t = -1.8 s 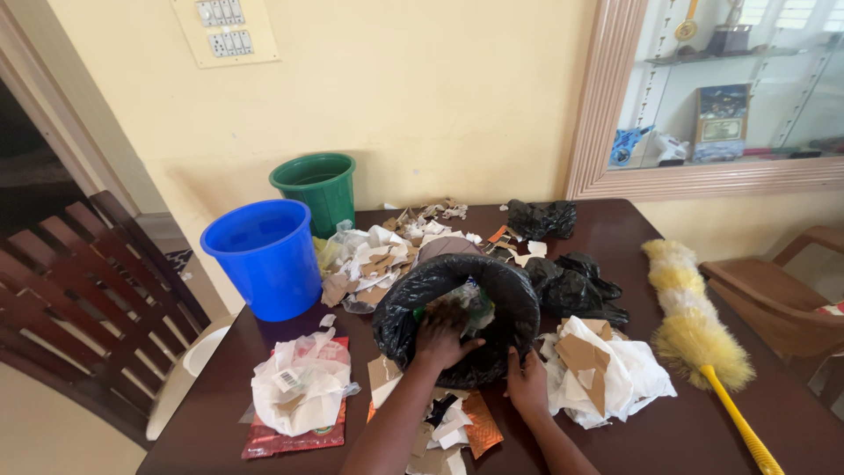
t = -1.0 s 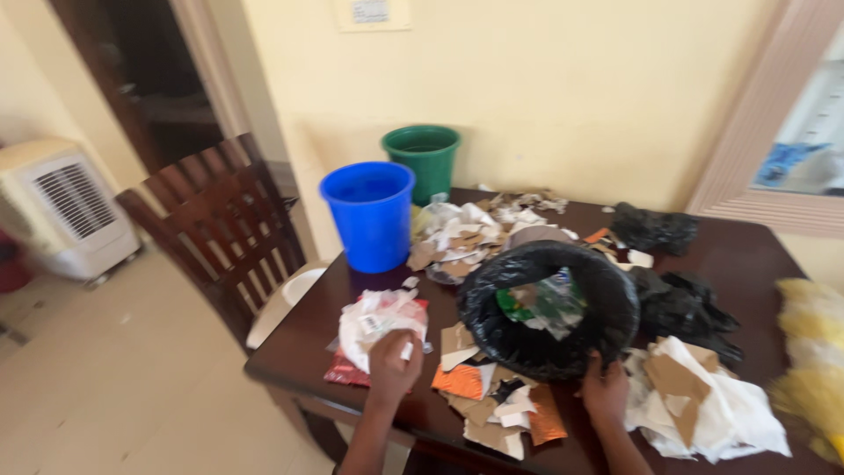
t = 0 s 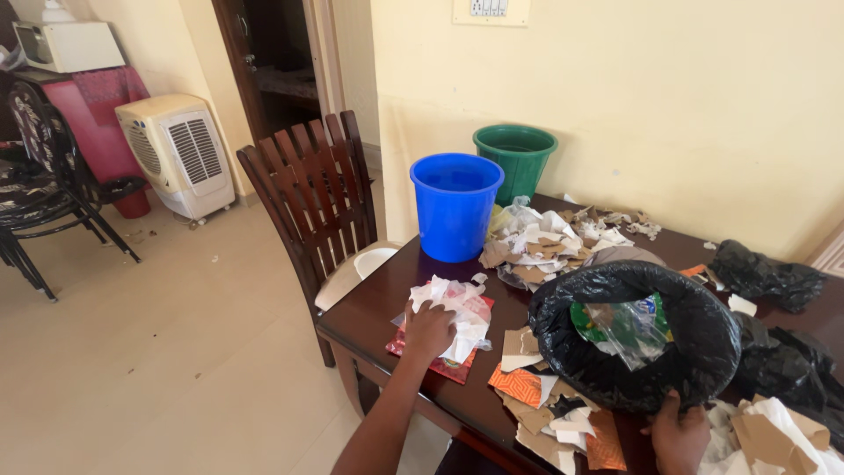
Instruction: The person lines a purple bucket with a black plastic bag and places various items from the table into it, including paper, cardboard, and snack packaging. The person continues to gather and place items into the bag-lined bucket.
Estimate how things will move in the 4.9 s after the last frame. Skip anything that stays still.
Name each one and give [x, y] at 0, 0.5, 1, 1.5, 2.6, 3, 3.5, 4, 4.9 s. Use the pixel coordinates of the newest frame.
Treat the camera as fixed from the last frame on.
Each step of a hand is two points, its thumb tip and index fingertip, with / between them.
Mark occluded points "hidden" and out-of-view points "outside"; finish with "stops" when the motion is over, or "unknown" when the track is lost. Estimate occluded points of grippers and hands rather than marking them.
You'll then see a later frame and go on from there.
clear plastic wrapper with barcode: [439, 307] [442, 301] [440, 290] [432, 287] [540, 356] [588, 370] [602, 406] stops
left hand: [452, 325]/[452, 317] [445, 306]/[448, 301] [427, 281]/[427, 274] [421, 282]/[423, 275] [540, 340]/[552, 329] [586, 337]/[600, 333] [616, 338]/[631, 332] [618, 352]/[626, 315] [604, 347]/[610, 322]

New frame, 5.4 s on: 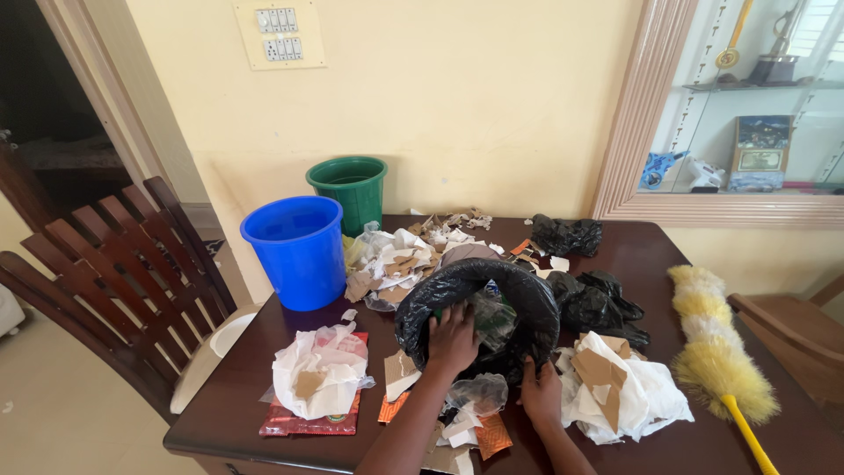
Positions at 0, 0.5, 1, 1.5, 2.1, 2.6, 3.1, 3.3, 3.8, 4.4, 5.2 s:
clear plastic wrapper with barcode: [479, 395] [487, 393] [484, 338] [480, 321] stops
small brown cardboard scrap: [309, 384] [309, 384] [309, 384] [309, 384] [309, 384] [304, 378] [299, 372] [297, 370] [284, 364] [323, 364] [409, 396]
left hand: [477, 334]/[469, 307] [481, 396]/[475, 373] [475, 335]/[478, 326] [495, 346]/[486, 324] [478, 341]/[476, 332] [323, 346]/[315, 339] [313, 379]/[292, 367] [308, 376]/[295, 370] [293, 358]/[292, 357] [317, 359]/[318, 354] [400, 403]/[403, 389]

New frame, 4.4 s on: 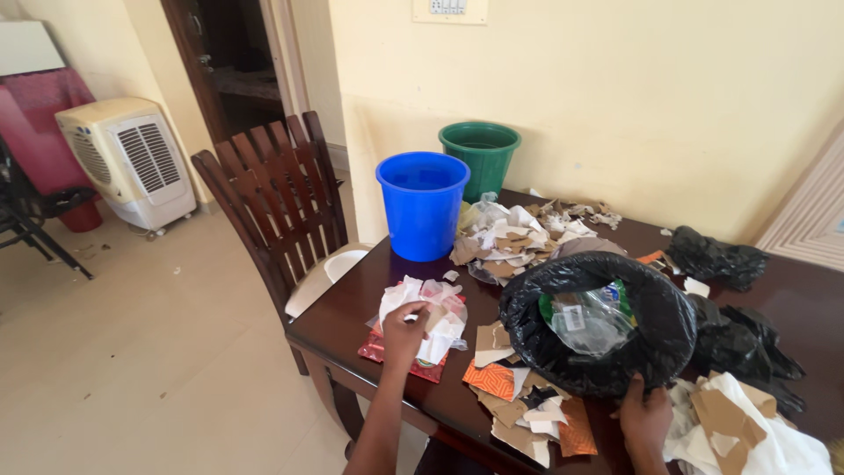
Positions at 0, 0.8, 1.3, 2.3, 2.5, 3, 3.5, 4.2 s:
small brown cardboard scrap: [430, 315] [504, 371] [511, 380] stops
left hand: [429, 309]/[430, 305] [497, 374]/[504, 362] [474, 364]/[483, 357] [415, 318]/[416, 313] [406, 317]/[412, 306] [407, 325]/[396, 310] [389, 286]/[386, 278] [430, 351]/[408, 319]

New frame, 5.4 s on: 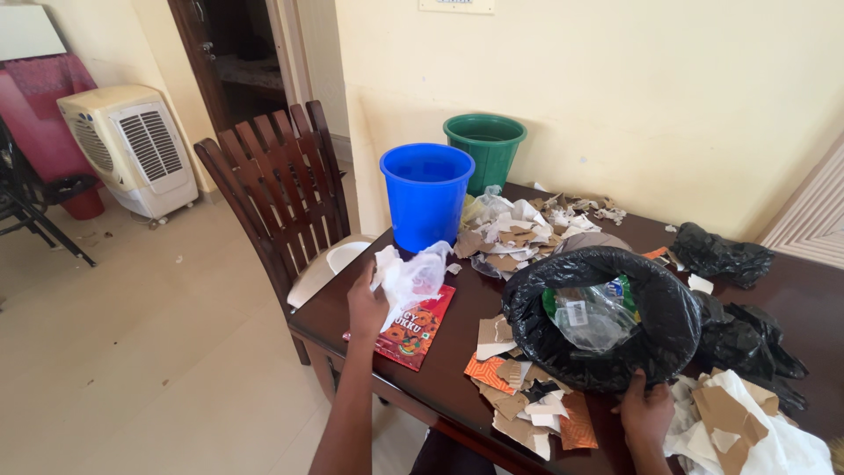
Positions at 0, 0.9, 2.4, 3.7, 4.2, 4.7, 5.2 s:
crumpled white tissue and thin plastic: [410, 280] [432, 291] [607, 319] [604, 308] stops
left hand: [381, 285]/[373, 262] [415, 309]/[407, 296] [589, 323]/[597, 310] [612, 323]/[612, 312] [587, 329]/[622, 311] [577, 359]/[576, 359] [586, 345]/[593, 342]

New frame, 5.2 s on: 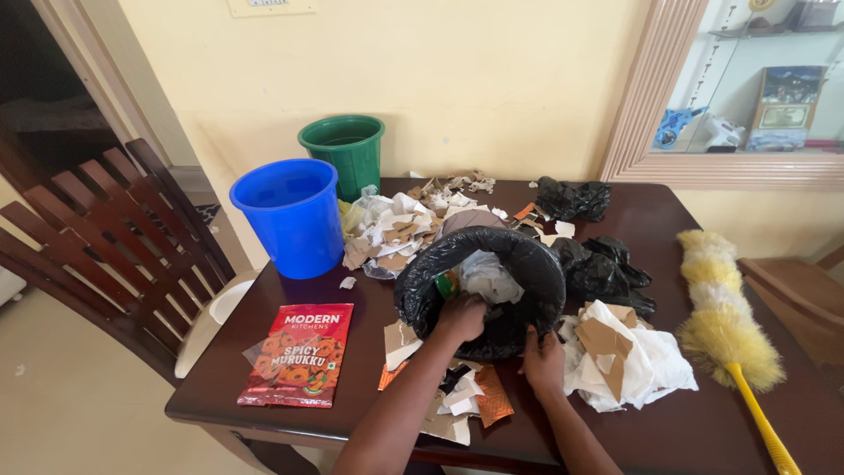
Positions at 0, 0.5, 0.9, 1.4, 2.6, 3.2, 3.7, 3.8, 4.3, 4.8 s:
small clear plastic strip: [261, 354] [261, 354] [261, 354] [267, 351] [402, 337] [464, 298] hidden hidden hidden hidden
left hand: [476, 318]/[482, 312] [466, 328]/[472, 321] [325, 340]/[314, 334] [306, 354]/[271, 336] [388, 349]/[383, 345] [477, 321]/[466, 287] [490, 316]/[454, 285] [492, 318]/[457, 292] [493, 318]/[457, 281] [500, 332]/[469, 286]

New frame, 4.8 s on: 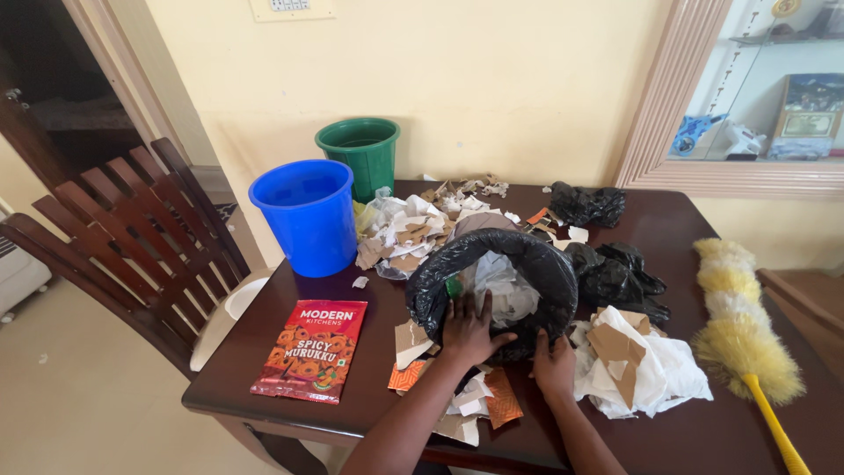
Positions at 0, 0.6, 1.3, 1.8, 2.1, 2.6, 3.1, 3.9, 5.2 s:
bucket lined with black bag: [492, 293] [492, 292] [489, 291] [491, 287] [494, 288] [493, 289] [493, 289] [508, 281] [488, 289]
red Spicy Murukku snack packet: [314, 348] [314, 348] [314, 348] [314, 348] [314, 348] [311, 350] [306, 347] [436, 335] [493, 311]
left hand: [515, 334]/[485, 288] [526, 331]/[497, 282] [364, 324]/[355, 321] [335, 359]/[296, 342] [333, 363]/[285, 333] [316, 356]/[269, 341] [286, 346]/[276, 339] [407, 337]/[404, 312] [508, 327]/[493, 290]

